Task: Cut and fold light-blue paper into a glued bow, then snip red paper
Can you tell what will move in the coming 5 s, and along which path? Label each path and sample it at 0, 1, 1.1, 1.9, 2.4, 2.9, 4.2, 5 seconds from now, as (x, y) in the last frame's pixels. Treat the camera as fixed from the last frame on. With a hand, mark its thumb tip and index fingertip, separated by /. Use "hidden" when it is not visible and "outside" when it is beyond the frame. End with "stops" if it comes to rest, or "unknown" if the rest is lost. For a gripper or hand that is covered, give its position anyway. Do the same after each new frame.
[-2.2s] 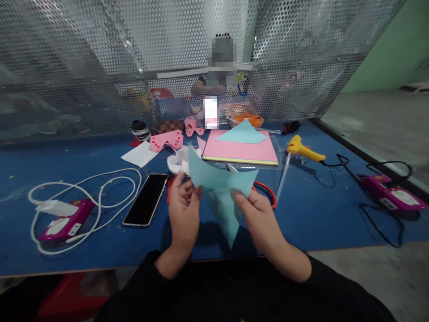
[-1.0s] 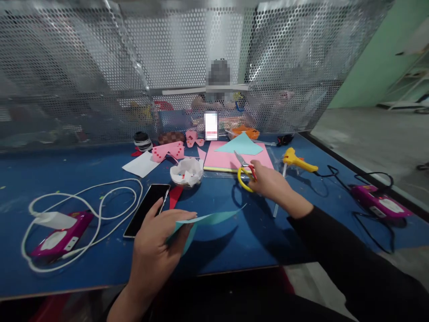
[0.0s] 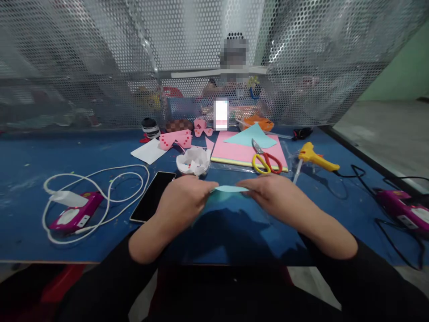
light-blue paper triangle with folded tip: (227, 192) (230, 208) stops
left hand: (209, 190)/(215, 191) (220, 227)/(228, 223) (222, 226)/(228, 224) (218, 219)/(214, 228) (218, 216)/(213, 225) (218, 216)/(213, 224) (233, 248)/(236, 220) (229, 249)/(228, 222)
right hand: (245, 190)/(237, 192) (241, 229)/(229, 221) (242, 226)/(232, 221) (239, 216)/(239, 206) (236, 213)/(241, 206) (238, 213)/(241, 205) (226, 258)/(230, 219) (243, 257)/(244, 222)

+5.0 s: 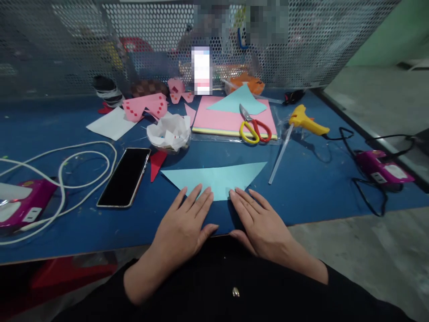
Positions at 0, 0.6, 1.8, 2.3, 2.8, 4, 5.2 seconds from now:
light-blue paper triangle with folded tip: (216, 182) (217, 186) (200, 149) (209, 159) (204, 157) (182, 146) (145, 118)
scissors with red and yellow handles: (252, 125) (252, 125) (252, 139) (245, 152) (243, 151) (239, 171) (237, 169)
plain light-blue paper triangle: (238, 101) (238, 101) (238, 101) (238, 101) (238, 101) (238, 101) (190, 140)
left hand: (214, 224)/(212, 197) (211, 189)/(204, 172) (204, 159)/(201, 153) (208, 162)/(203, 162) (207, 167)/(203, 166) (186, 149)/(185, 149) (153, 126)/(152, 123)
right hand: (228, 229)/(229, 196) (236, 203)/(231, 191) (226, 140)/(231, 136) (223, 156)/(232, 147) (225, 153)/(228, 142) (228, 185)/(217, 170) (240, 173)/(244, 167)

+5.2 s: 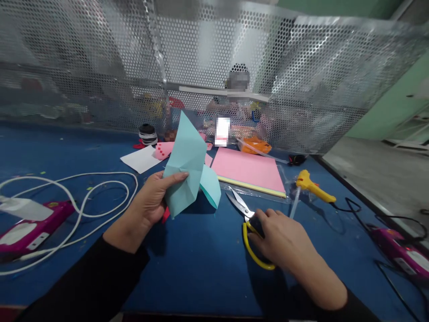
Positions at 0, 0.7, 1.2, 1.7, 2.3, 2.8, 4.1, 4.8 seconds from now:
light-blue paper triangle with folded tip: (184, 168) (184, 168) (193, 173) (197, 178) (207, 189) (207, 190) (207, 193) (212, 194)
plain light-blue paper triangle: (210, 185) (232, 134) (235, 166) (235, 164) (237, 172) stops
left hand: (190, 175)/(188, 172) (189, 176)/(189, 173) (198, 183)/(194, 180) (203, 188)/(200, 185) (212, 197)/(208, 194) (210, 197)/(208, 195) (211, 198)/(208, 196) (213, 202)/(211, 199)
right hand: (255, 229)/(258, 222) (236, 164)/(238, 156) (246, 179)/(245, 173) (245, 180)/(243, 173) (263, 236)/(253, 207) (257, 228)/(252, 208) (251, 239)/(233, 218) (254, 246)/(235, 225)

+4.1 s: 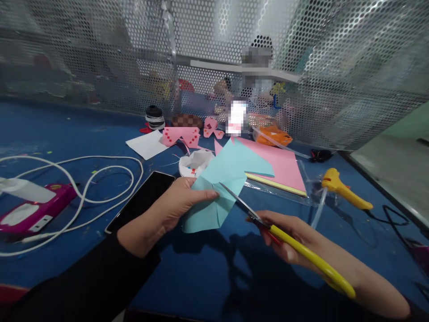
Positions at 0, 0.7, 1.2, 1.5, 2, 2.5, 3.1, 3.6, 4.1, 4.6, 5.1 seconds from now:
scissors with red and yellow handles: (271, 230) (274, 234) (273, 234) (272, 234) (273, 235) (273, 235) (273, 238) stops
right hand: (275, 252)/(247, 220) (279, 262)/(250, 227) (280, 259)/(248, 227) (282, 262)/(248, 228) (276, 265)/(248, 232) (274, 262)/(247, 232) (272, 261)/(246, 235) (261, 255)/(243, 236) (262, 256)/(245, 236) (261, 256)/(243, 232) (261, 255)/(244, 230)

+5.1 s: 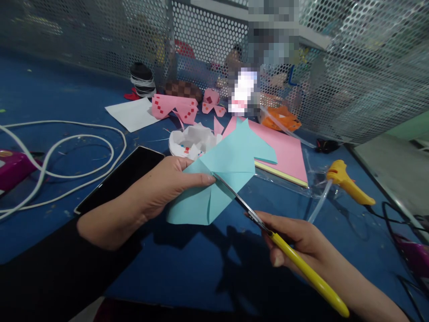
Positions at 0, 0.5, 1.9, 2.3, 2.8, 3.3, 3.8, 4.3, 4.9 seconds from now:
light-blue paper triangle with folded tip: (217, 174) (217, 174) (216, 174) (216, 174) (207, 178) (209, 174) (214, 183) (215, 211) (215, 230)
scissors with red and yellow handles: (272, 235) (272, 235) (273, 236) (273, 236) (286, 234) (310, 238) (283, 173) (278, 163) (283, 167)
left hand: (218, 180)/(217, 177) (218, 181)/(217, 178) (217, 181)/(216, 178) (218, 181)/(217, 178) (214, 175)/(212, 173) (216, 174)/(211, 170) (222, 187)/(215, 182) (228, 214)/(222, 206) (233, 236)/(224, 221)
right hand: (257, 252)/(239, 221) (257, 251)/(240, 220) (257, 251)/(239, 222) (258, 251)/(241, 223) (294, 301)/(258, 220) (351, 301)/(274, 220) (276, 172)/(275, 165) (272, 162)/(275, 153) (244, 232)/(235, 231)

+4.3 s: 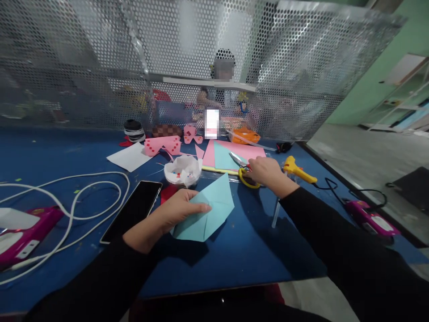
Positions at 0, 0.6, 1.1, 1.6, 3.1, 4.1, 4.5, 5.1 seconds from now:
light-blue paper triangle with folded tip: (206, 210) (211, 226) (220, 229) (219, 227) (221, 227) (223, 220) stops
left hand: (214, 209)/(212, 207) (223, 225)/(217, 219) (219, 232)/(221, 231) (220, 229)/(219, 229) (221, 222)/(217, 229) (219, 234)/(226, 227) (214, 240)/(227, 228) (217, 240)/(225, 225)
right hand: (244, 169)/(245, 162) (232, 222)/(227, 226) (233, 231)/(227, 231) (232, 226)/(232, 233) (233, 220)/(237, 231) (234, 223)/(237, 228) (247, 239)/(241, 228) (236, 255)/(231, 233)

